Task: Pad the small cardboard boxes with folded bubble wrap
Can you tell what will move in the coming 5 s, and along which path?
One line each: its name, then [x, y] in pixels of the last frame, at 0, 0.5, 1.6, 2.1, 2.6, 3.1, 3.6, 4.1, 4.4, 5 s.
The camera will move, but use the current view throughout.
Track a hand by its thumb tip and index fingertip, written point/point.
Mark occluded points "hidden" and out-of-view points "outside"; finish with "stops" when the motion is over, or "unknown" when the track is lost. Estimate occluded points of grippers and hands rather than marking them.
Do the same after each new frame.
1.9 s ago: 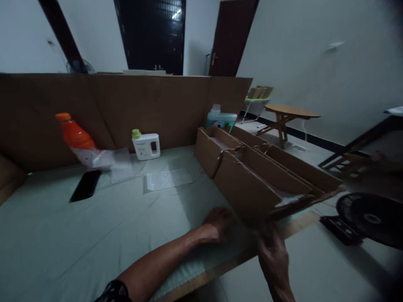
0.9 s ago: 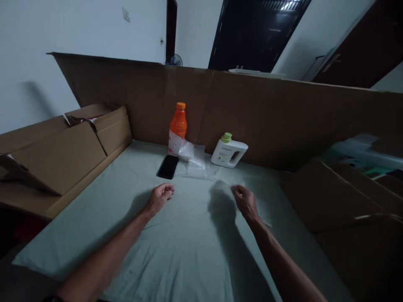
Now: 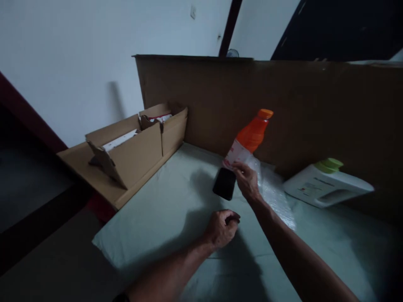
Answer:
small cardboard box with white carton inside: [129, 154] [125, 155] [236, 249] [293, 267] [290, 267] [307, 274] [323, 250] [290, 223] [303, 226] [311, 232]
bubble wrap sheet: [278, 201] [278, 201] [278, 201] [278, 201] [317, 219] outside outside outside outside outside
left hand: [234, 222]/[242, 219] [118, 155]/[116, 150] [212, 273]/[207, 253] [242, 268]/[233, 236] [235, 265]/[227, 233] [251, 274]/[240, 241] [255, 252]/[257, 220] [233, 227]/[235, 207] [240, 224]/[240, 205] outside
right hand: [234, 168]/[231, 167] [225, 197]/[221, 197] outside/[297, 298] unknown

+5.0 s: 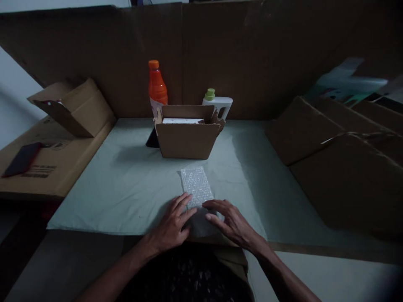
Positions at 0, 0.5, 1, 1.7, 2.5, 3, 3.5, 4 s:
bubble wrap sheet: [198, 195] [202, 204] [214, 192] [217, 196] [188, 174] [176, 176] [175, 186] [179, 185]
left hand: [186, 224]/[199, 211] [190, 214]/[196, 208] [197, 203]/[203, 191] [188, 199]/[191, 183] [178, 180]/[183, 181] [173, 182]/[178, 168] [180, 194]/[181, 181] [176, 196]/[177, 185]
right hand: [206, 218]/[201, 210] [231, 222]/[220, 221] [214, 209]/[205, 200] [238, 205]/[239, 189] [194, 199]/[190, 185] [198, 187]/[186, 176] unknown

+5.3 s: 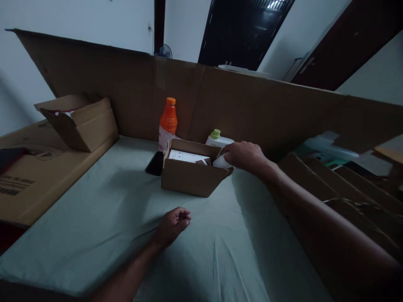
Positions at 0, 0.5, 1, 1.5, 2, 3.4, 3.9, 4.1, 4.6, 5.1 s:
small cardboard box with white carton inside: [192, 170] [192, 170] [193, 172] [190, 221] [176, 220] [291, 186] [275, 177] stops
small cardboard box with snack bags inside: [79, 122] [79, 122] [79, 122] [79, 122] [79, 122] [79, 122] [79, 122] [79, 122] [83, 121] [80, 138]
right hand: [228, 154]/[225, 155] [222, 155]/[219, 155] [210, 187]/[211, 178] [222, 254]/[222, 236] [204, 250]/[204, 234] [270, 224]/[273, 212] [255, 225]/[248, 217] [213, 226]/[208, 214] [171, 217]/[165, 207] [172, 219]/[164, 209]

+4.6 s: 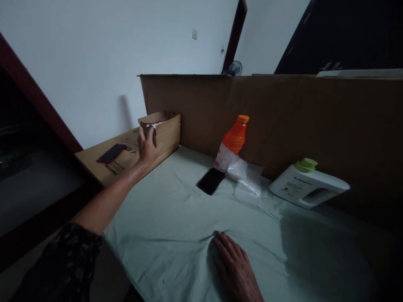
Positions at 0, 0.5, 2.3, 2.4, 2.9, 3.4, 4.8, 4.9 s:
small cardboard box with snack bags inside: [161, 134] [157, 146] [233, 256] [227, 249] [218, 239] [244, 245] [265, 214] [265, 214]
long bubble wrap sheet: [249, 183] [249, 183] [304, 222] [307, 233] [375, 288] [375, 297] outside outside
left hand: [161, 147]/[156, 135] [143, 142]/[141, 145] [189, 261]/[187, 252] [187, 262]/[186, 252] [185, 261]/[181, 244] [201, 253]/[195, 232] outside outside
right hand: [217, 255]/[211, 239] [219, 259]/[211, 241] [346, 244]/[332, 235] [355, 261]/[341, 252] outside outside/[288, 270] outside outside

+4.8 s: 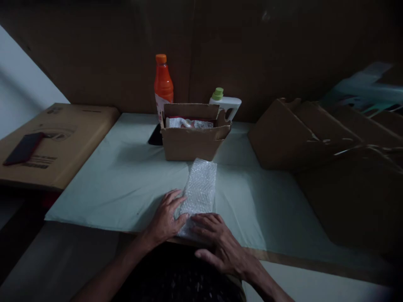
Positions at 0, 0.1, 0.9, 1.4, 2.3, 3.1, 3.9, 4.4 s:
long bubble wrap sheet: [200, 195] [200, 199] [195, 211] [195, 214] [196, 203] [193, 196] [194, 198] [190, 194]
left hand: [185, 213]/[188, 198] [189, 223]/[191, 209] [182, 252]/[194, 230] [184, 247]/[188, 245] [190, 224]/[189, 203] [185, 219]/[186, 205] [188, 218]/[192, 202] [183, 195]/[183, 185]
right hand: [195, 247]/[189, 229] [203, 219]/[197, 209] [203, 213]/[195, 200] [201, 290]/[198, 236] [208, 239]/[199, 234] [206, 226]/[200, 219] [207, 217]/[200, 209] [202, 212]/[196, 200]

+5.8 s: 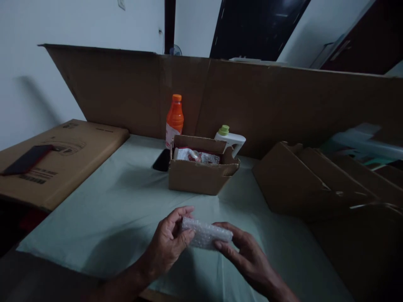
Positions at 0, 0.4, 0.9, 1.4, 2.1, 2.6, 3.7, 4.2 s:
small cardboard box with snack bags inside: [200, 168] [202, 167] [201, 166] [200, 167] [304, 247] [379, 290] [344, 255] [344, 255]
long bubble wrap sheet: [206, 234] [215, 146] [192, 166] [197, 164] [197, 164] [197, 164] hidden hidden
left hand: [193, 228]/[191, 209] [183, 170]/[189, 165] [183, 171]/[190, 165] [178, 184]/[170, 165] [248, 238]/[246, 212] [297, 273]/[293, 235] [178, 297]/[188, 283] [139, 241]/[143, 231]
right hand: [216, 238]/[212, 235] [221, 150]/[219, 146] [206, 169]/[200, 166] [228, 186]/[228, 178] outside outside outside/[209, 291] outside/[210, 296]

